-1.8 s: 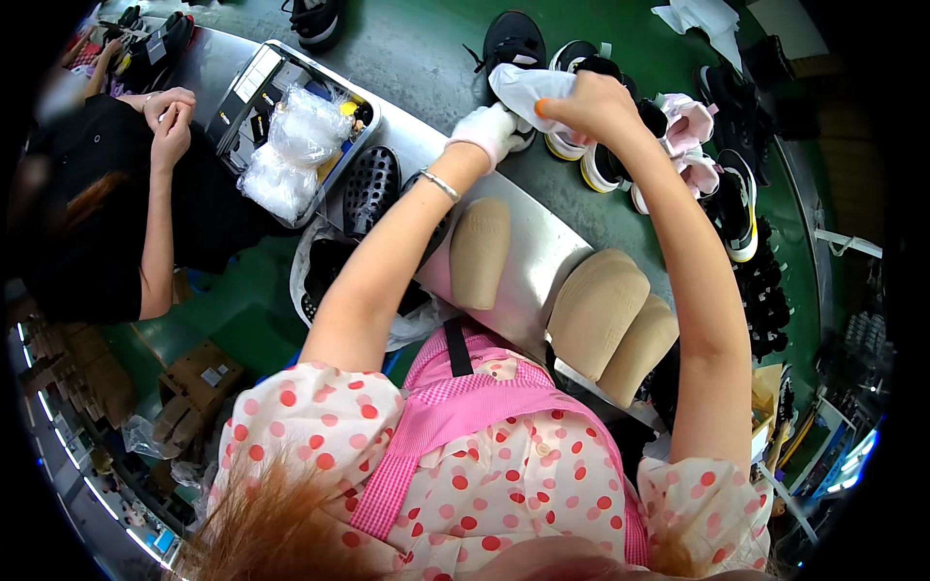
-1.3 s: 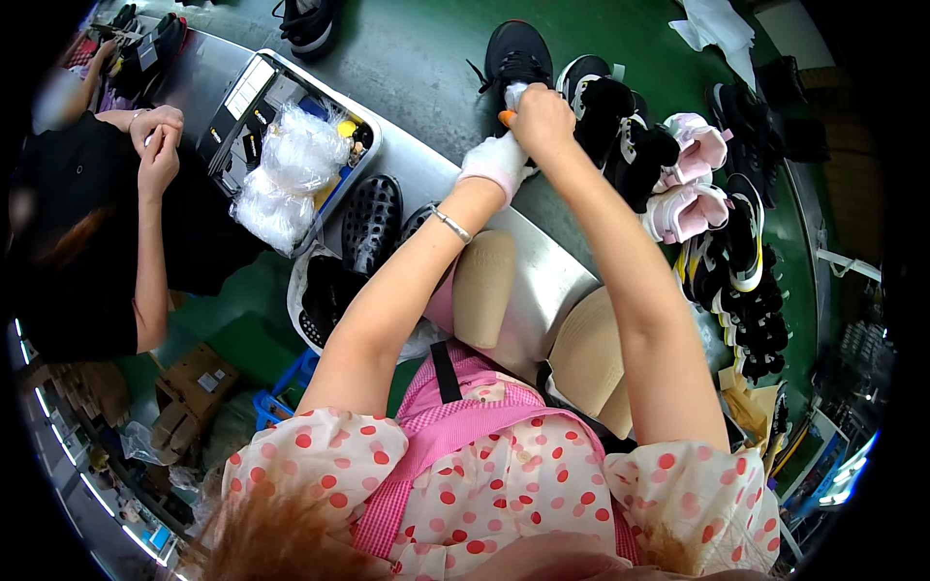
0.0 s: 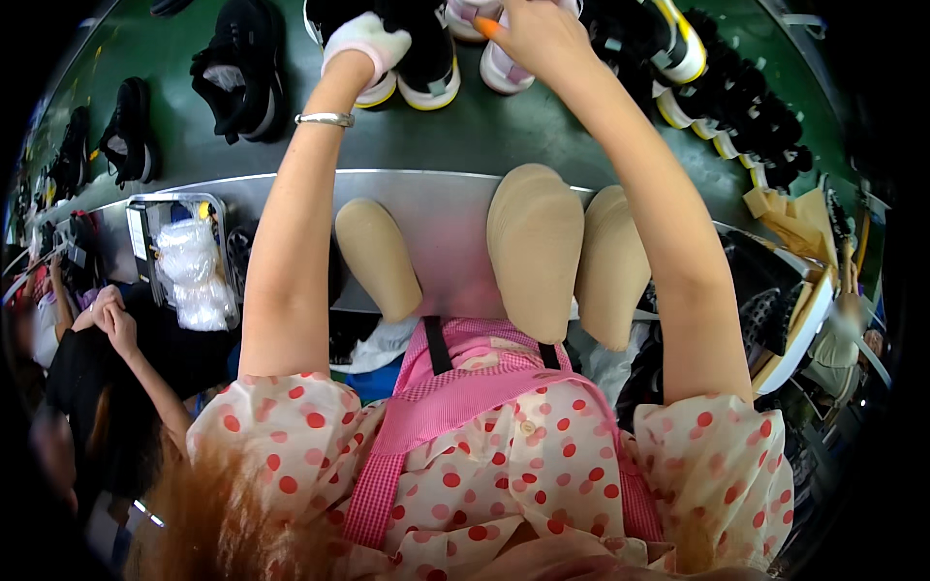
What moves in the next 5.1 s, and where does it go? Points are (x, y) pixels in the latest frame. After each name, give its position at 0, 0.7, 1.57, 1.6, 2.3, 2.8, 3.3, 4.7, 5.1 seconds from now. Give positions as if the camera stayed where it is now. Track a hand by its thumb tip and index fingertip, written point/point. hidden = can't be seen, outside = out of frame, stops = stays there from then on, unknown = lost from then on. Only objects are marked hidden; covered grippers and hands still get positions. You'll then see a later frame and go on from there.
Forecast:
black high-top with white and yellow sole: (349, 44) (348, 79) (331, 86) (331, 86) (317, 109) (294, 83) (268, 95) (263, 92) (263, 84)
black high-top with white and yellow sole: (426, 51) (310, 59) stops
pink child's sneaker: (469, 17) hidden (449, 26) (449, 27) (436, 30) outside stops
pink child's sneaker: (511, 58) (535, 31) (522, 25) (522, 26) (505, 25) (423, 23) stops
black perforated shoe insert: hidden hidden hidden hidden hidden hidden (700, 261) (269, 88) hidden
left hand: (404, 39)/(380, 37) (422, 71)/(385, 78) (378, 77)/(363, 83) (378, 76)/(364, 82) (284, 82)/(303, 84) (315, 56)/(299, 65) (294, 108)/(261, 86) (291, 137)/(283, 111) (311, 120)/(304, 124)
right hand: (489, 25)/(508, 5) (398, 24)/outside outside/(384, 1) outside/(384, 1) outside/(376, 6) (535, 207)/(525, 181) (680, 304)/(705, 296) (269, 87)/(275, 70) (273, 91)/(278, 83)

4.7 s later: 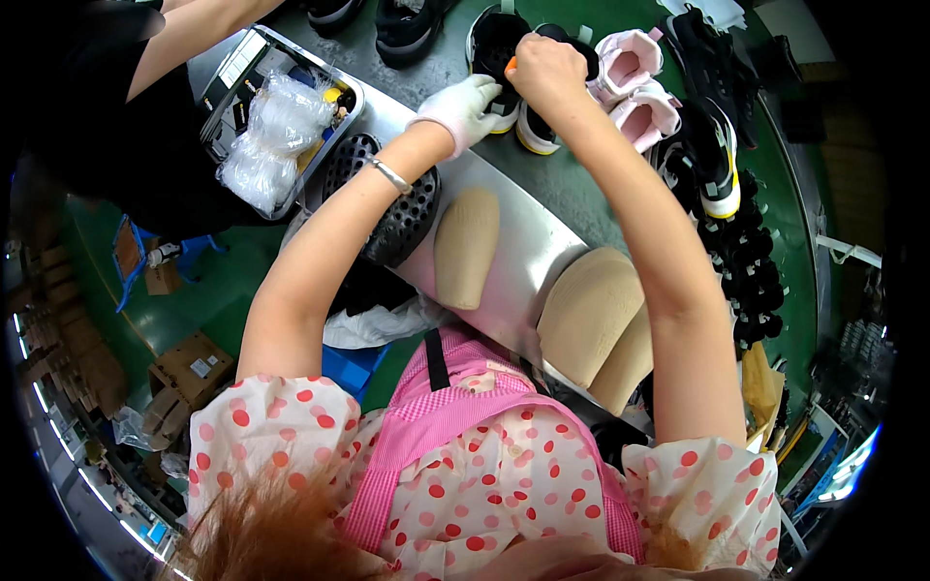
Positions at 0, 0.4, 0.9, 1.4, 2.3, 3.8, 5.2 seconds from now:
black high-top with white and yellow sole: (494, 58) (488, 50) (487, 51) (468, 53) (468, 53) (450, 38) (548, 78)
black high-top with white and yellow sole: (552, 94) (552, 94) (552, 94) (552, 94) (552, 94) (522, 61) (621, 131)
black high-top with white and yellow sole: (658, 192) (658, 192) (658, 192) (658, 192) (692, 193) (697, 210) (697, 210)
black high-top with white and yellow sole: (712, 157) (712, 157) (712, 157) (712, 157) (733, 224) (715, 219) (715, 219)
left hand: (494, 115)/(499, 89) (510, 115)/(492, 110) (501, 118)/(493, 110) (654, 148)/(653, 124) (718, 246)/(723, 230) (525, 62)/(488, 36) (585, 312)/(598, 289)
right hand: (518, 65)/(531, 58) (495, 64)/(499, 61) (493, 53)/(491, 54) (728, 242)/(734, 224) (725, 301)/(738, 291) (712, 348)/(718, 335) (660, 405)/(682, 402)

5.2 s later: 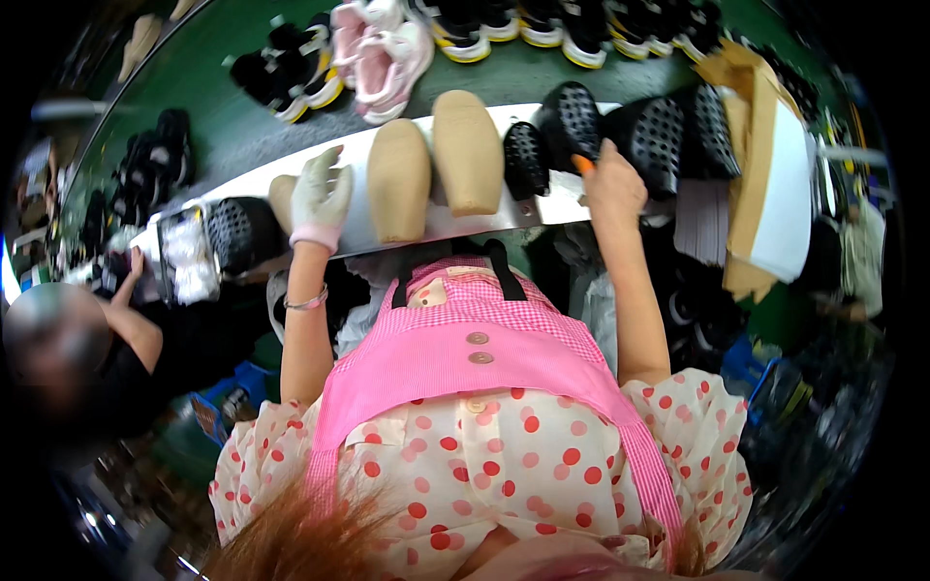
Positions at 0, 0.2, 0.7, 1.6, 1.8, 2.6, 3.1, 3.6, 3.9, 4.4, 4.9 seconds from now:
black high-top with white and yellow sole: (266, 83) (266, 83) (266, 83) (266, 83) (266, 83) (234, 99) (218, 112) stops
black high-top with white and yellow sole: (308, 65) (308, 65) (308, 65) (302, 61) (304, 56) (282, 69) (271, 86) stops
pink child's sneaker: (356, 39) (356, 39) (356, 39) (356, 39) (356, 39) (356, 39) (342, 62) (329, 73) (314, 73) stops
pink child's sneaker: (389, 65) (389, 65) (389, 65) (389, 65) (389, 65) (372, 66) (392, 56) (370, 61) stops
black perforated shoe insert: (577, 121) (583, 102) (301, 114) (293, 67) hidden hidden hidden hidden hidden hidden hidden
left hand: (347, 169)/(341, 148) (379, 159)/(361, 123) (292, 102)/(312, 97) (332, 85)/(327, 84) (331, 91)/(330, 92) (292, 76)/(284, 74) (357, 96)/(353, 104) (337, 110)/(318, 89) (263, 31)/(240, 14) (390, 235)/(388, 216) (367, 220)/(368, 203)
right hand: (588, 167)/(611, 142) (594, 158)/(605, 126) (332, 129)/(343, 108) (300, 63)/(311, 54) (304, 62)/(310, 60) (302, 97)/(324, 85) (390, 95)/(394, 97) (495, 116)/(489, 101) (659, 159)/(653, 139) (596, 191)/(595, 171) (556, 180)/(573, 165)

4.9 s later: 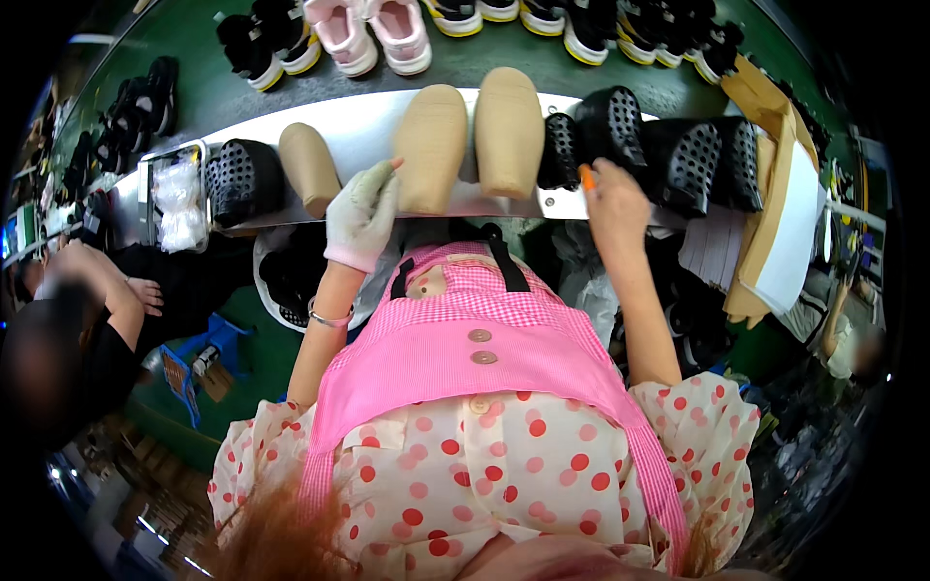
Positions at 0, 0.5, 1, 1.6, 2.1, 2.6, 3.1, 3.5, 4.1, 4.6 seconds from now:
pink child's sneaker: (340, 32) (340, 32) (340, 32) (339, 18) (345, 22) (316, 24) (303, 35) stops
pink child's sneaker: (400, 32) (400, 32) (400, 32) (400, 32) (400, 32) (400, 32) (400, 32) (400, 32) (366, 23) (367, 22)
black perforated shoe insert: (622, 125) (573, 122) (350, 43) (347, 23) (327, 27) (308, 31) stops
black perforated shoe insert: hidden hidden hidden hidden hidden hidden (648, 136) (412, 70) (360, 21) (352, 20)
left hand: (394, 183)/(397, 165) (392, 117)/(390, 86) (311, 34)/(318, 36) (369, 46)/(371, 50) (371, 45)/(373, 48) (327, 58)/(315, 35) (411, 106)/(412, 82) (400, 61)/(422, 53) (371, 58)/(363, 45) (376, 51)/(372, 51)
right hand: (587, 179)/(607, 167) (569, 165)/(587, 134) (350, 49)/(369, 38) (342, 29)/(352, 23) (336, 28)/(338, 26) (615, 95)/(613, 64) (658, 188)/(671, 171) (448, 115)/(465, 90) (368, 23)/(391, 19) (356, 20)/(384, 15)

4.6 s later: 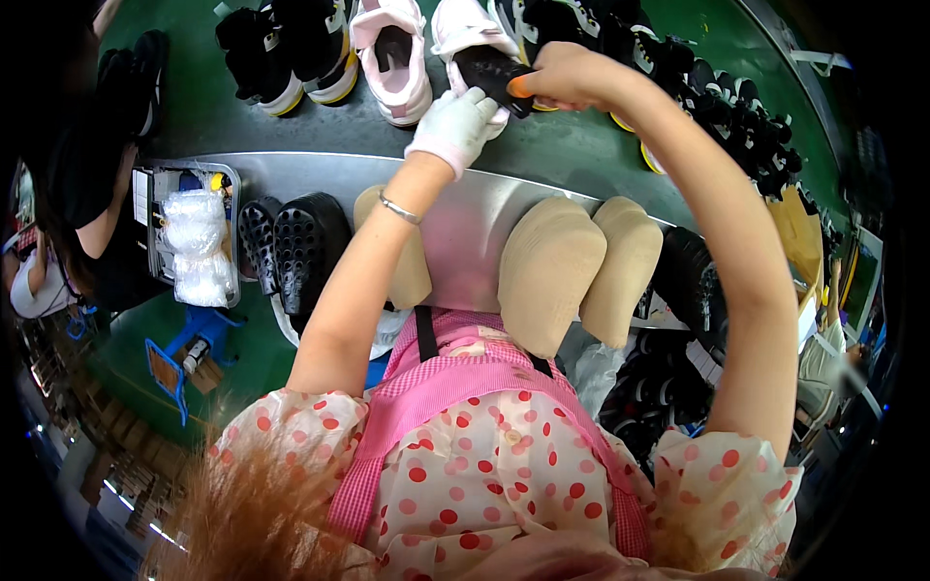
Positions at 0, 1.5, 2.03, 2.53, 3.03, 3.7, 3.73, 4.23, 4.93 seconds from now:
pink child's sneaker: (392, 58) (355, 44) (324, 54) stops
pink child's sneaker: (477, 55) (426, 54) (390, 48) stops
black high-top with white and yellow sole: (545, 26) hidden (501, 53) (493, 53) (493, 53) (485, 40) (485, 42) (473, 25) (457, 33)
black perforated shoe insert: (392, 49) (358, 42) hidden hidden hidden (334, 52) (334, 52) hidden hidden
black perforated shoe insert: (494, 77) (421, 40) (414, 40) (406, 41) (399, 42) (399, 42) (399, 42) hidden hidden
black perforated shoe insert: hidden hidden (699, 283) (661, 318) (557, 192) hidden hidden hidden hidden
left hand: (503, 122)/(493, 113) (449, 94)/(428, 78) (536, 100)/(521, 74) (642, 260)/(647, 213) (525, 101)/(542, 115) (523, 109)/(509, 83) (523, 108)/(509, 82) (494, 92)/(488, 69) (605, 232)/(618, 201)
right hand: (509, 89)/(549, 102) (474, 76)/(477, 59) (637, 321)/(657, 309) (647, 361)/(680, 336) (573, 238)/(597, 225) (500, 48)/(500, 43) (499, 48)/(498, 42) (483, 54)/(479, 46) (692, 330)/(709, 322)

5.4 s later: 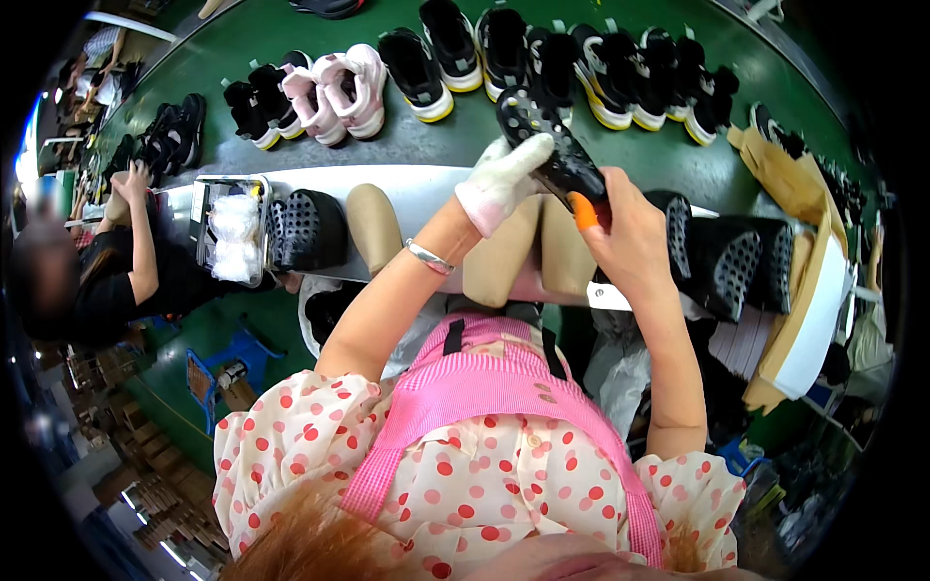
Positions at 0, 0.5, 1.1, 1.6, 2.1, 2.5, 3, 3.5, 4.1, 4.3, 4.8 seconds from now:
black high-top with white and yellow sole: (452, 44) (447, 34) (436, 40) (432, 39) (417, 44) (417, 44) (417, 44) (417, 44) (417, 44) (417, 44) hidden
black perforated shoe insert: (552, 153) (481, 56) hidden hidden hidden hidden hidden hidden hidden hidden hidden
large black sneaker with gray heel: hidden hidden hidden hidden hidden hidden (731, 425) (719, 420) (828, 422) (757, 167) (410, 100)
large black sneaker with gray heel: hidden hidden hidden hidden hidden hidden (716, 461) (719, 449) (853, 424) (845, 226) (486, 76)
left hand: (545, 136)/(558, 131) (473, 79)/(462, 68) (464, 94)/(467, 90) (464, 84)/(447, 84) (503, 86)/(495, 68) (508, 62)/(497, 46) (707, 409)/(723, 406) (725, 432)/(738, 433) unknown
right hand: (583, 208)/(601, 189) (506, 54)/(521, 64) (448, 47)/(450, 50) (438, 54)/(441, 47) (655, 280)/(659, 264) (656, 413)/(655, 408) (710, 447)/(718, 443) (723, 455)/(736, 448) unknown

